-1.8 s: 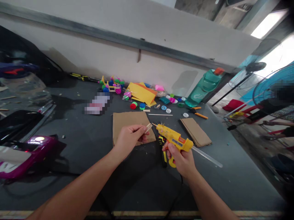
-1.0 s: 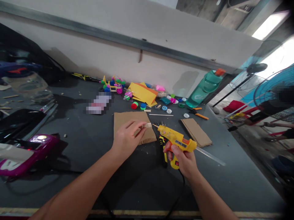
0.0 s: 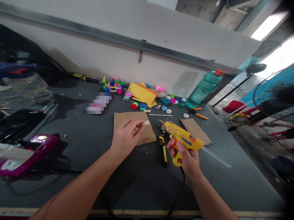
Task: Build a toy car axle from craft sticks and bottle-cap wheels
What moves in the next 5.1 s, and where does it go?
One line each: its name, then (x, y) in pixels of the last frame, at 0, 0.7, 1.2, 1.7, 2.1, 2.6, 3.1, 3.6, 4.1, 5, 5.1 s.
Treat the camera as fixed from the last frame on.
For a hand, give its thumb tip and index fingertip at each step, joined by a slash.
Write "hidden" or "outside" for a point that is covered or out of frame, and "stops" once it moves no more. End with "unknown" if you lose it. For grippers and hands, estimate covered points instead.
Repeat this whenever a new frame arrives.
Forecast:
yellow hot glue gun: (183, 137) (207, 129) (197, 133) (200, 134) stops
short wooden craft stick piece: (146, 123) (128, 113) (138, 120) (151, 135) (158, 136) (156, 138) (147, 133) hidden hidden (162, 142) (163, 142)
green and blue bottle-cap wheel: (143, 107) (143, 107) (143, 107) (143, 107) (143, 107) (143, 107) (143, 107) (143, 107) (141, 107) (156, 130) (157, 130)
left hand: (143, 126)/(144, 123) (131, 115)/(129, 113) (139, 119)/(140, 122) (152, 133)/(147, 137) (153, 132)/(153, 139) (153, 137)/(150, 141) (149, 133)/(146, 138) (131, 117)/(130, 123) (132, 120)/(133, 128) (148, 130)/(148, 128) (149, 131)/(147, 129)
right hand: (176, 142)/(170, 147) (203, 134)/(210, 133) (196, 136)/(201, 135) (151, 140)/(150, 129) (158, 137)/(159, 136) (156, 140)/(156, 137) (149, 134)/(147, 133) (144, 105)/(141, 102) (143, 109)/(140, 105) (157, 135)/(156, 125) (158, 136)/(157, 126)

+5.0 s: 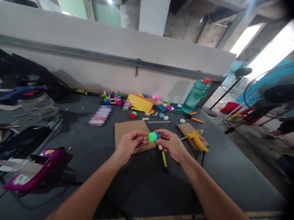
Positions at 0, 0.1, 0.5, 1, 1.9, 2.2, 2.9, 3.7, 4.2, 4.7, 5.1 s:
short wooden craft stick piece: (160, 147) (161, 148) (159, 150) (159, 146) (161, 137) (155, 138) (156, 137) (159, 133) (154, 139) (154, 141) (154, 142)
green and blue bottle-cap wheel: (154, 137) (155, 137) (152, 141) (146, 137) (146, 136) (130, 125) (141, 142) (130, 137) (140, 146) (139, 141) hidden
left hand: (147, 137)/(147, 135) (148, 138)/(146, 137) (144, 133)/(147, 133) (149, 138)/(146, 135) (145, 134)/(148, 135) (129, 122)/(130, 125) (143, 140)/(146, 137) (133, 126)/(132, 136) (149, 137)/(149, 141) stops
right hand: (155, 142)/(154, 132) (156, 142)/(155, 133) (153, 147)/(152, 136) (155, 143)/(153, 133) (164, 135)/(162, 131) (154, 139)/(156, 136) (157, 138)/(160, 135) (159, 136)/(162, 133) (155, 142)/(156, 138) (154, 144)/(150, 140) (155, 143)/(152, 140)

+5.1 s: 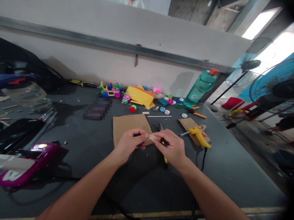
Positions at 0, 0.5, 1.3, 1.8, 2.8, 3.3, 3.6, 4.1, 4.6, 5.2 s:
short wooden craft stick piece: (154, 137) (154, 139) (161, 130) (160, 139) (164, 139) (156, 134) (155, 135) (153, 137) stops
green and blue bottle-cap wheel: hidden hidden (141, 135) (150, 139) (154, 139) (146, 135) (146, 135) (145, 139) stops
left hand: (151, 134)/(148, 139) (151, 137)/(148, 140) (141, 128)/(147, 127) (153, 143)/(153, 127) (151, 139)/(154, 134) (147, 140)/(149, 132) (145, 140)/(149, 131) (146, 141)/(149, 135) (148, 144)/(152, 136) (149, 143)/(150, 137)
right hand: (155, 139)/(152, 136) (155, 141)/(152, 138) (160, 133)/(159, 133) (150, 145)/(150, 136) (151, 145)/(151, 135) (156, 134)/(157, 136) (155, 135)/(157, 134) (151, 137)/(151, 136) (152, 136)/(152, 137) (153, 137)/(152, 138)

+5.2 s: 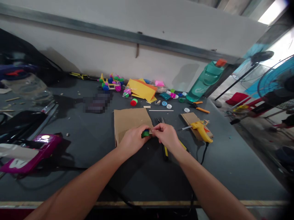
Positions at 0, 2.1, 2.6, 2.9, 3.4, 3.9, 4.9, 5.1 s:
yellow hot glue gun: (200, 130) (204, 108) (164, 126) (162, 128) stops
green and blue bottle-cap wheel: (146, 133) (139, 125) stops
left hand: (150, 136)/(151, 130) (140, 128)/(141, 122) (138, 128)/(140, 122) stops
right hand: (153, 130)/(153, 132) (202, 109)/(196, 108) (160, 126)/(156, 131) (158, 126)/(155, 135) (156, 126)/(156, 137) (156, 127)/(157, 137) stops

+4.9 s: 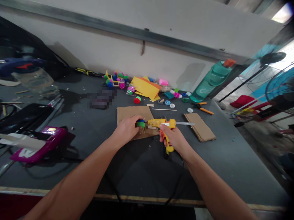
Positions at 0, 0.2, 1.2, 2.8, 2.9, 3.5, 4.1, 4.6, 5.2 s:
yellow hot glue gun: (165, 126) (165, 127) (166, 126) hidden (203, 132) (206, 135) stops
green and blue bottle-cap wheel: (141, 123) (141, 124) (141, 123) (137, 119) (137, 121) (143, 125) stops
left hand: (139, 126)/(144, 121) (139, 127)/(144, 121) (140, 126)/(143, 120) (138, 122)/(139, 116) (138, 123)/(140, 118) (143, 129)/(144, 123) (142, 129)/(146, 125) stops

